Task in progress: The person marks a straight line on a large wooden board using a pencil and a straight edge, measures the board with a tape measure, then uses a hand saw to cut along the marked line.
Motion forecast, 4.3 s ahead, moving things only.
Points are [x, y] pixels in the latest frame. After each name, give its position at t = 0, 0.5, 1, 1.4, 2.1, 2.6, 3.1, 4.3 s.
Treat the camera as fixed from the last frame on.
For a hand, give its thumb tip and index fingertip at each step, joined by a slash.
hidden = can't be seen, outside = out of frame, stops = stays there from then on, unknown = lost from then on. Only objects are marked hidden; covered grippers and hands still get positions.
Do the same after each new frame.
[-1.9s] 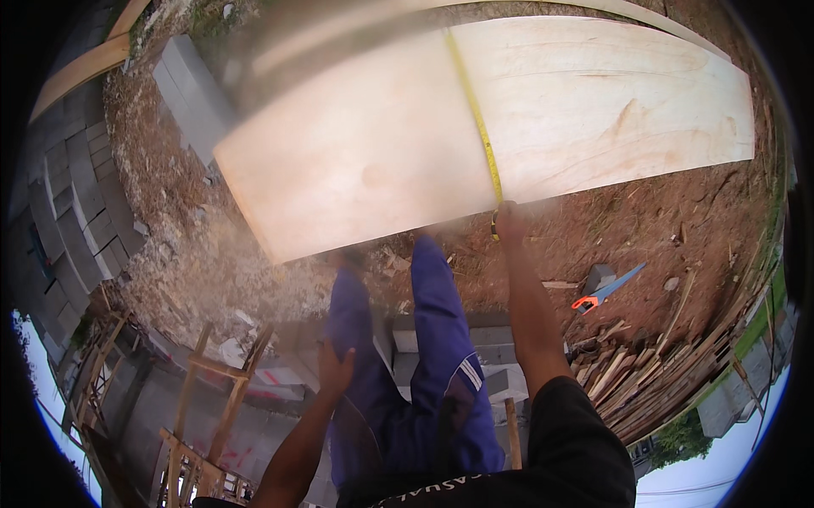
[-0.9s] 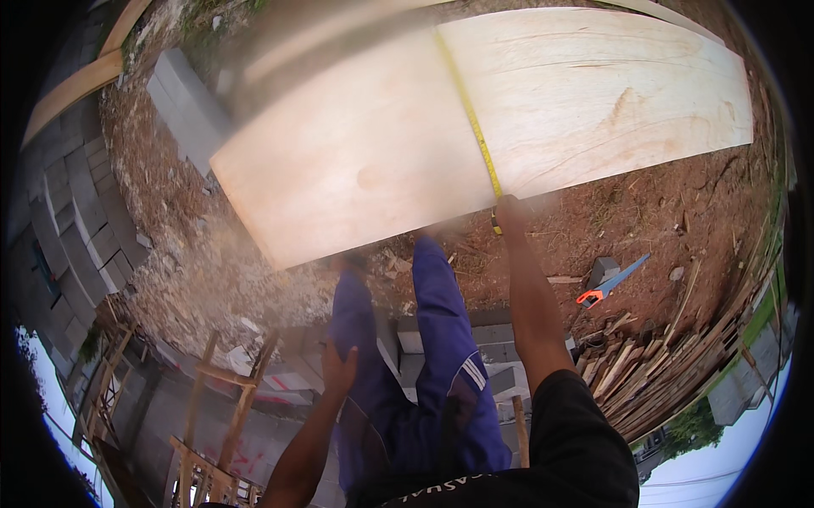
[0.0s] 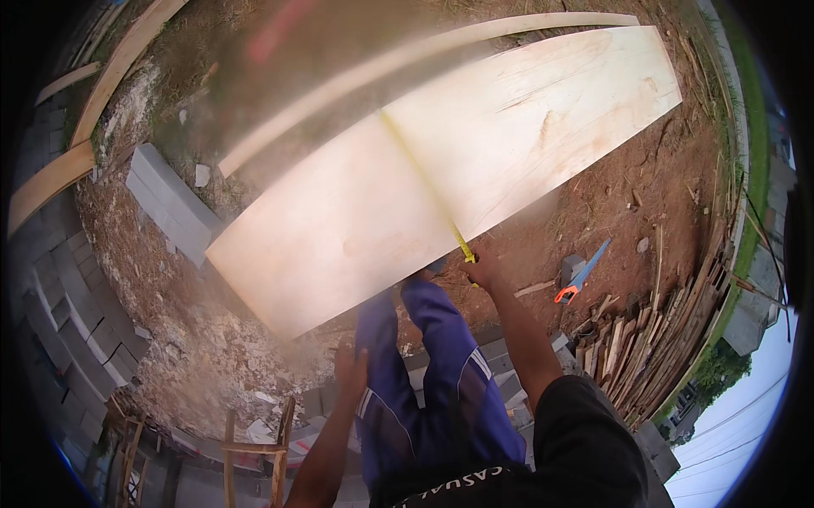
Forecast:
yellow and black tape measure: [471, 260] [510, 219] [604, 148] [614, 158] [611, 150] [613, 149] [632, 137] [680, 107]
left hand: [365, 352]/[341, 341] [388, 338]/[365, 337] [488, 334]/[463, 340] [512, 332]/[479, 338] [521, 327]/[489, 333] [544, 281]/[523, 290] [521, 273]/[496, 272] [646, 260]/[633, 260]
right hand: [460, 265]/[469, 260] [502, 219]/[505, 216] [600, 147]/[602, 148] [611, 156]/[612, 152] [609, 150]/[612, 151] [612, 152]/[614, 152] [627, 134]/[628, 137] [679, 106]/[677, 107]

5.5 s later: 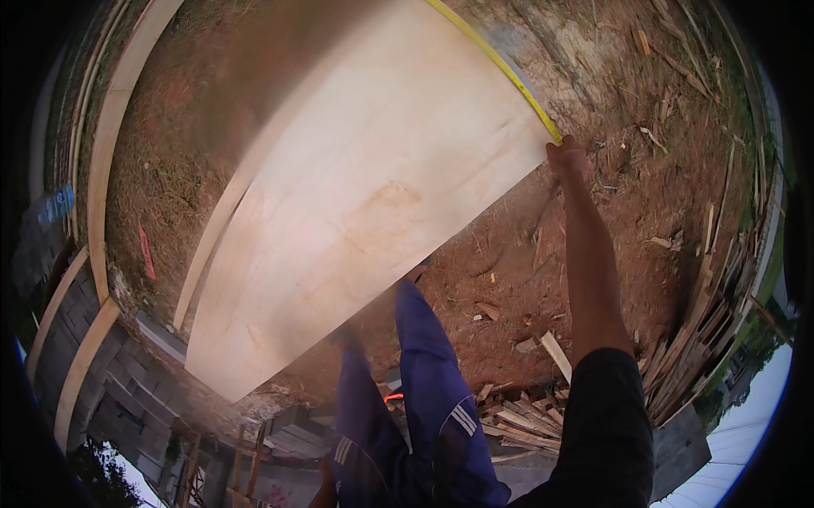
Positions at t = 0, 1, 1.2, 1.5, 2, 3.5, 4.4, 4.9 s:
yellow and black tape measure: [558, 141] [560, 138] [560, 139] [558, 141] [475, 203] [350, 331] [363, 321] [326, 329]
right hand: [550, 145]/[565, 142] [551, 142]/[565, 140] [553, 143]/[567, 140] [549, 144]/[561, 140] [466, 207]/[471, 198] [341, 331]/[349, 325] [352, 317]/[365, 309] [308, 325]/[320, 324]

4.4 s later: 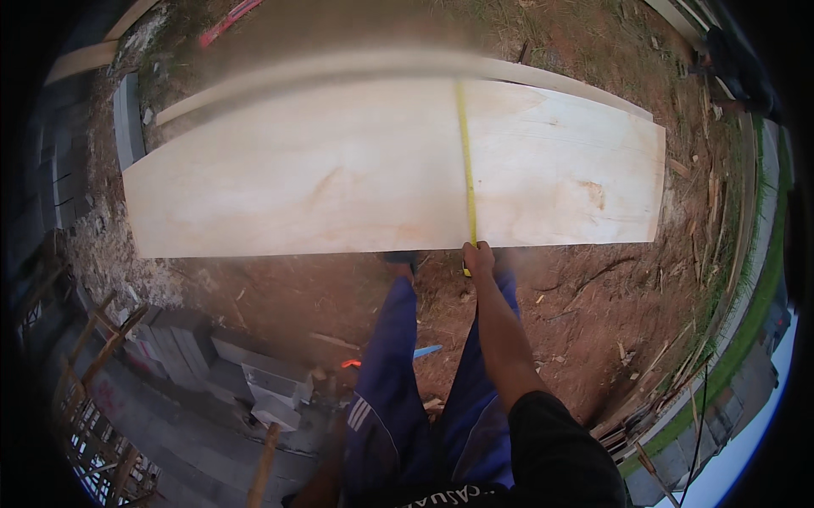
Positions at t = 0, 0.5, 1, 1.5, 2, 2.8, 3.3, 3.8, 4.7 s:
yellow and black tape measure: [471, 257] [522, 238] [495, 286] [521, 422] [556, 446] outside [275, 503] [279, 438] hidden
left hand: [351, 415]/[349, 411] [360, 370]/[353, 364] [346, 381]/[342, 374] [316, 345]/[321, 342] [395, 343]/[362, 309] outside/[413, 507] [250, 467]/[264, 466] [268, 422]/[275, 417] [274, 404]/[263, 411]
right hand: [469, 245]/[477, 248] [506, 215]/[509, 224] [488, 239]/[493, 228] [515, 387]/[524, 377] [534, 410]/[552, 393] outside [296, 501]/[282, 486] [327, 440]/[331, 416] [421, 455]/[423, 439]

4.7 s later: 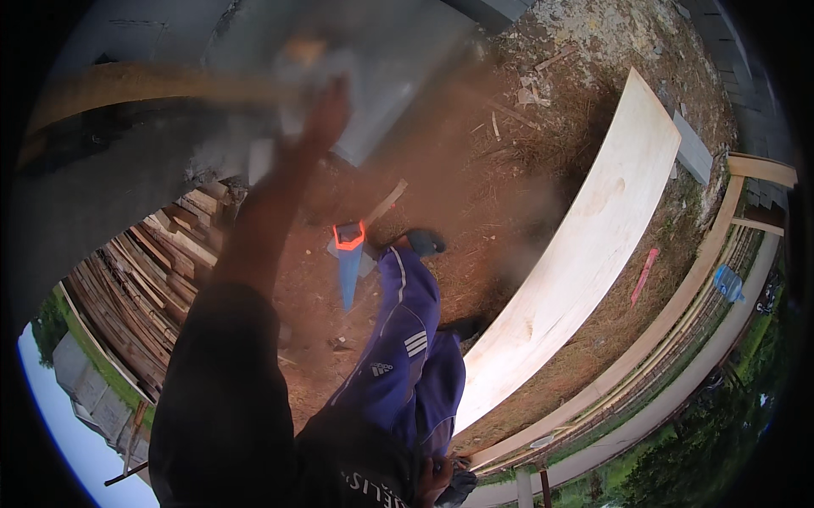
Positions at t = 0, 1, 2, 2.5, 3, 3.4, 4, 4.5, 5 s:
hand saw with orange handle: [348, 260] [348, 260] [331, 252] [335, 283] [527, 433] [441, 500] [386, 460] [376, 435] [401, 445]
left hand: [348, 108]/[341, 74] [337, 133]/[338, 127] [337, 248]/[340, 224] [367, 265]/[360, 264] [497, 440]/[491, 429] [437, 499]/[435, 488] [443, 455]/[446, 443] [458, 413]/[456, 401] [483, 404]/[481, 395]
right hand: [426, 457]/[434, 452] [427, 450]/[430, 459] [409, 448]/[412, 456] [415, 426]/[418, 428] [405, 449]/[404, 443] [432, 504]/[440, 500] [387, 467]/[385, 463] [382, 447]/[375, 441] [407, 464]/[401, 456]

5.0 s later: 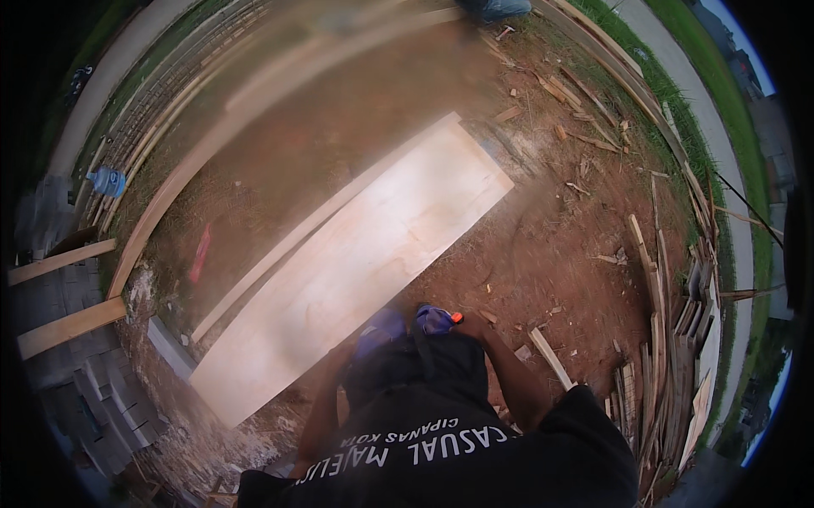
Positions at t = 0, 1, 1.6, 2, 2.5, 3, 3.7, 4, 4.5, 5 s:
hand saw with orange handle: [455, 317] [531, 228] [506, 257] stops
large plywood board: [352, 267] [352, 267] [352, 267] [352, 267] [364, 287] [353, 299] [337, 310] [318, 311] [299, 327] [162, 346]
left hand: [347, 347]/[348, 355] [433, 331]/[430, 336] [429, 333]/[432, 339] [390, 345]/[392, 345] [352, 348]/[359, 353] [334, 350]/[344, 350] [318, 351]/[319, 348] [294, 343]/[294, 343] [251, 372]/[249, 372] [109, 448]/[102, 437]
right hand: [450, 331]/[456, 327] [510, 250]/[520, 243] [488, 257]/[492, 260] [467, 224]/[466, 233] [479, 217]/[480, 222] [496, 223]/[489, 229] [495, 236]/[490, 243] [499, 218]/[495, 228] [562, 233]/[554, 244] [467, 266]/[456, 275]

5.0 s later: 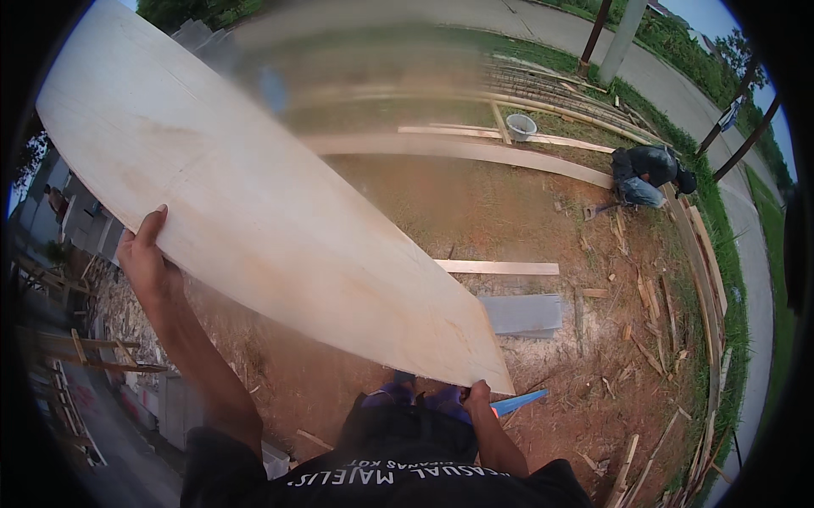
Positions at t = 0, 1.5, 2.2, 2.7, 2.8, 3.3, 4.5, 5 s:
large plywood board: [254, 216] [299, 50] [628, 58] [691, 153] [692, 267] [429, 319] [340, 325] [385, 339]
left hand: [164, 201]/[162, 193] [111, 110]/[130, 87] unknown
right hand: [483, 379]/[470, 379] [514, 97]/[509, 102] [684, 174]/[671, 173] [706, 365]/[696, 307] unknown

